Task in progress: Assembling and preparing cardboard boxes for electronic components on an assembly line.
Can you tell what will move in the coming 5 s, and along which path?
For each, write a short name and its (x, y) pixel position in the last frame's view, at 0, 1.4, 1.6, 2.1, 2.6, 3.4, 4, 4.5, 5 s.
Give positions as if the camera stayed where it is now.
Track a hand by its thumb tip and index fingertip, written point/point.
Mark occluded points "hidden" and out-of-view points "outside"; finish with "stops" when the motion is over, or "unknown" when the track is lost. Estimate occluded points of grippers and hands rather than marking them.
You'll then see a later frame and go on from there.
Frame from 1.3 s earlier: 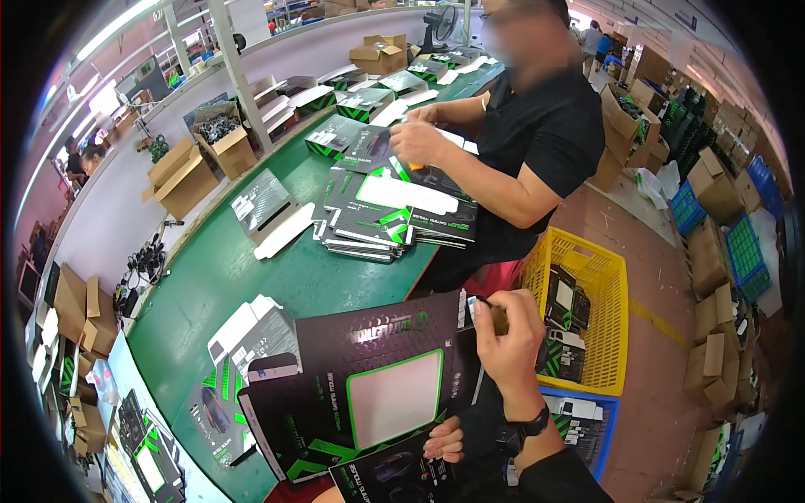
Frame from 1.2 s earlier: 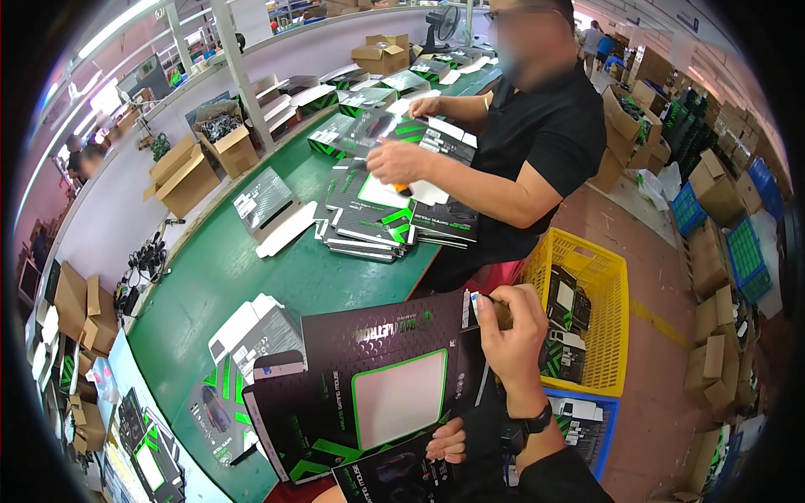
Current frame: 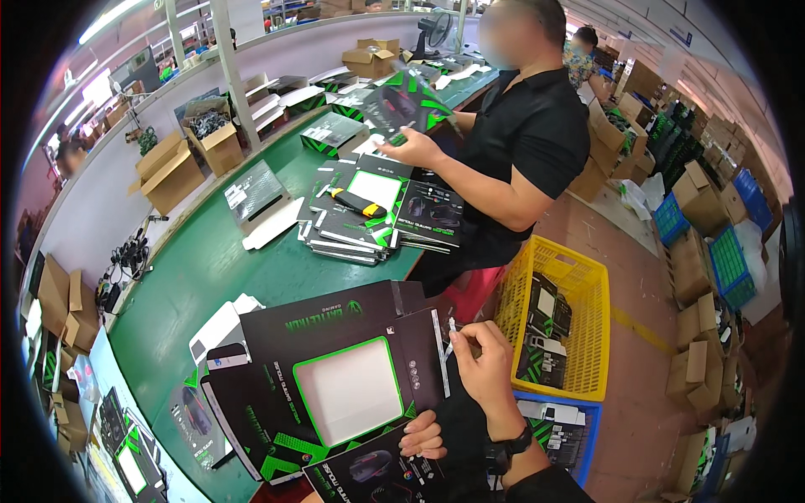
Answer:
black and green gaming mouse box: (340, 384) (337, 384) (337, 385) (454, 414) (442, 403) (429, 413) (524, 402) (477, 421) (486, 405)
small metal blade: (453, 328) (440, 341) (445, 361) hidden hidden hidden hidden hidden hidden
left hand: (410, 425)/(404, 430) (412, 427)/(404, 432) (412, 426)/(405, 431) (376, 374)/(394, 383) (370, 368)/(381, 371) (422, 400)/(395, 362) (468, 448)/(478, 417) (455, 455)/(467, 424) (448, 433)/(456, 403)
right hand: (454, 334)/(461, 337) (440, 346)/(454, 347) (433, 358)/(452, 355) (434, 373)/(442, 371) (484, 364)/(486, 362) (442, 400)/(457, 377) (453, 351)/(465, 360) (513, 427)/(516, 431) (522, 388)/(532, 401)

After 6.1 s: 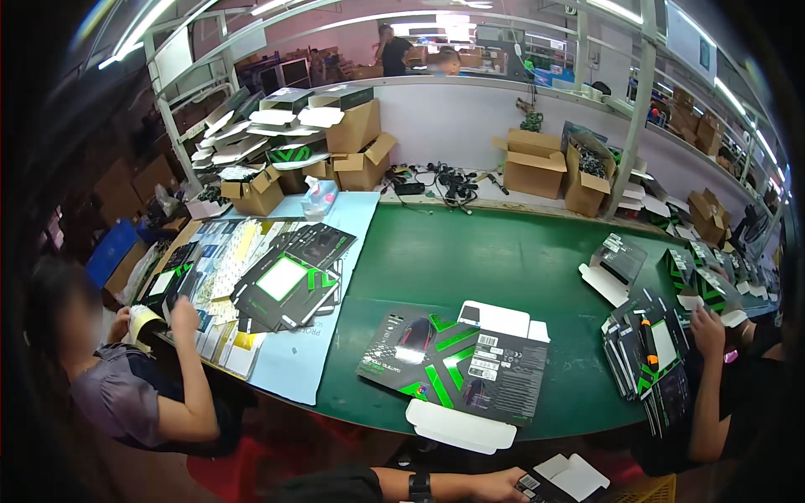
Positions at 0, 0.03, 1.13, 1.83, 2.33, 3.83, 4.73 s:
black and green gaming mouse box: (553, 488) (553, 487) outside outside outside (552, 303) (551, 258)
left hand: (529, 502)/outside (527, 502)/outside (537, 491)/(551, 467) (526, 499)/(533, 494) outside/(520, 501) (514, 287)/(480, 251) (544, 306)/(540, 290)

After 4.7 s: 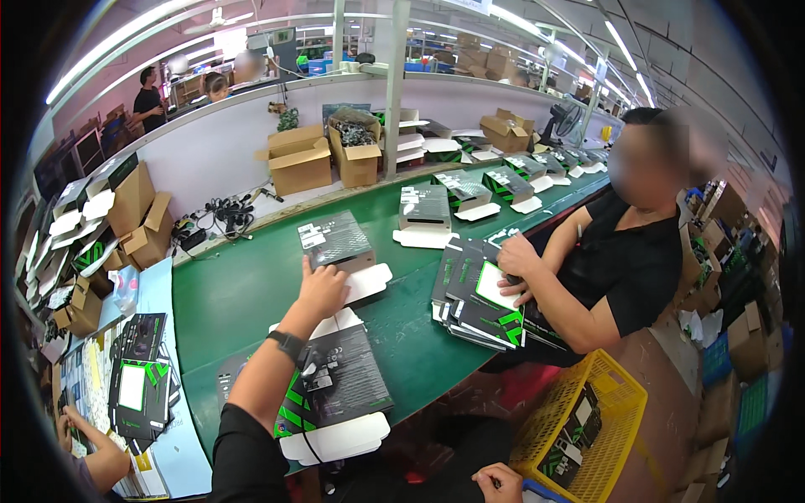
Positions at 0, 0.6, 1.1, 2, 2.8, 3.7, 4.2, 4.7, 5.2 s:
black and green gaming mouse box: (337, 245) (315, 251) (331, 243) stops
black and green gaming mouse box: (321, 384) (321, 384) (309, 384) (401, 485) (410, 491) (437, 477) (428, 502) (432, 499) (435, 499)
left hand: (351, 292)/(341, 279) (327, 288)/(316, 281) (309, 365)/(259, 321) (428, 474)/(468, 416) (437, 474)/(471, 413) (464, 459)/(472, 394) (460, 485)/(488, 413) (464, 485)/(489, 414) (468, 482)/(497, 411)
right hand: (481, 473)/(480, 474) (472, 478)/(478, 483) (458, 467)/(453, 465) (463, 453)/(468, 453) (462, 464)/(476, 461) (559, 434)/(576, 430) (478, 462)/(488, 454) (474, 463)/(486, 451) (477, 467)/(492, 461)

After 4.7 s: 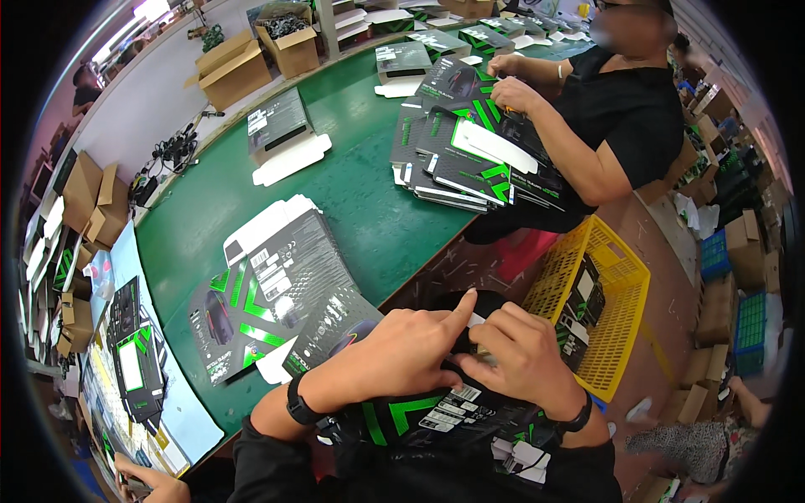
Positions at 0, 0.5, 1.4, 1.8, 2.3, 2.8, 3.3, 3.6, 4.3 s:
black and green gaming mouse box: (421, 406) (424, 407) (382, 321) (386, 323) (381, 333) (377, 324) (373, 328) (378, 328) (382, 327)
small metal blade: hidden hidden (563, 256) (534, 215) (511, 239) (512, 300) (541, 294) (524, 290) (519, 288)
left hand: (457, 385)/(474, 291) (461, 380)/(482, 286) (482, 318)/(524, 338) (481, 331)/(516, 355) (481, 334)/(504, 357) (475, 335)/(517, 357) (472, 337)/(493, 361) (470, 342)/(470, 366) (475, 337)/(517, 352)
right hand: (464, 356)/(475, 340) (468, 361)/(484, 352) (560, 265)/(573, 272) (532, 231)/(548, 239) (513, 248)/(544, 249) (516, 307)/(540, 317) (539, 297)/(552, 304) (524, 294)/(538, 301) (520, 293)/(535, 298)

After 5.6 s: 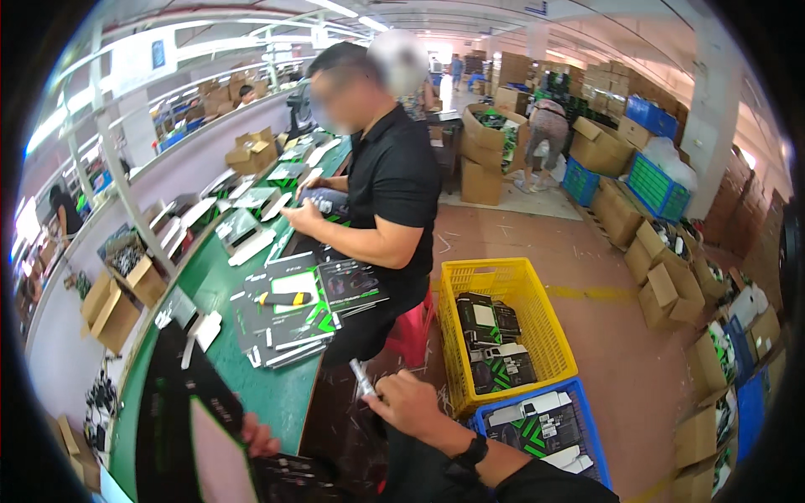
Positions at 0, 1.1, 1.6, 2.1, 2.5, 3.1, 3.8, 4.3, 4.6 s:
black and green gaming mouse box: (208, 440) (349, 446) (370, 418) (381, 449) (383, 452) (397, 454) (406, 452) stops
left hand: (232, 434)/(250, 438) (348, 473)/(316, 427) (384, 469)/(378, 456) (361, 479)/(359, 459) (354, 473)/(355, 455) (360, 448)/(365, 446) (368, 435)/(361, 431) (378, 449)/(380, 444) (388, 451)/(381, 445)
right hand: (365, 403)/(384, 393) (369, 454)/(389, 430) (367, 442)/(379, 432) (416, 459)/(400, 445) (396, 440)/(409, 406) (405, 434)/(407, 423) (404, 417)/(404, 417) (411, 424)/(406, 423) (411, 429)/(408, 429)

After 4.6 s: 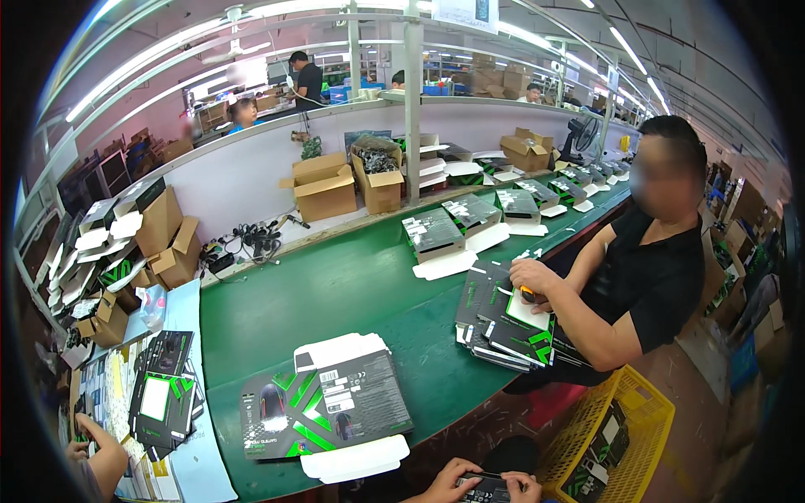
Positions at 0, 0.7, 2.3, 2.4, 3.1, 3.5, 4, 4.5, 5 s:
black and green gaming mouse box: (487, 490) outside (354, 248) stops
black and green gaming mouse box: (327, 405) (327, 405) (365, 409) (374, 414) (411, 501) (420, 497) (422, 498) (357, 376) (413, 439)
small metal blade: hidden hidden hidden hidden hidden hidden hidden (560, 440) (556, 376)
left hand: (478, 479)/(476, 470) (470, 495)/(459, 470) (342, 397)/(316, 369) (351, 403)/(328, 375) (437, 484)/(432, 461) (445, 480)/(438, 458) (446, 481)/(439, 460) (401, 390)/(407, 396) (461, 477)/(456, 480)
right hand: (510, 477)/(507, 475) (520, 484)/(515, 484) (499, 468)/(499, 466) (497, 470)/(499, 467) (471, 461)/(480, 457) (479, 451)/(495, 454) (468, 472)/(488, 470) (557, 440)/(565, 444) (556, 384)/(567, 391)

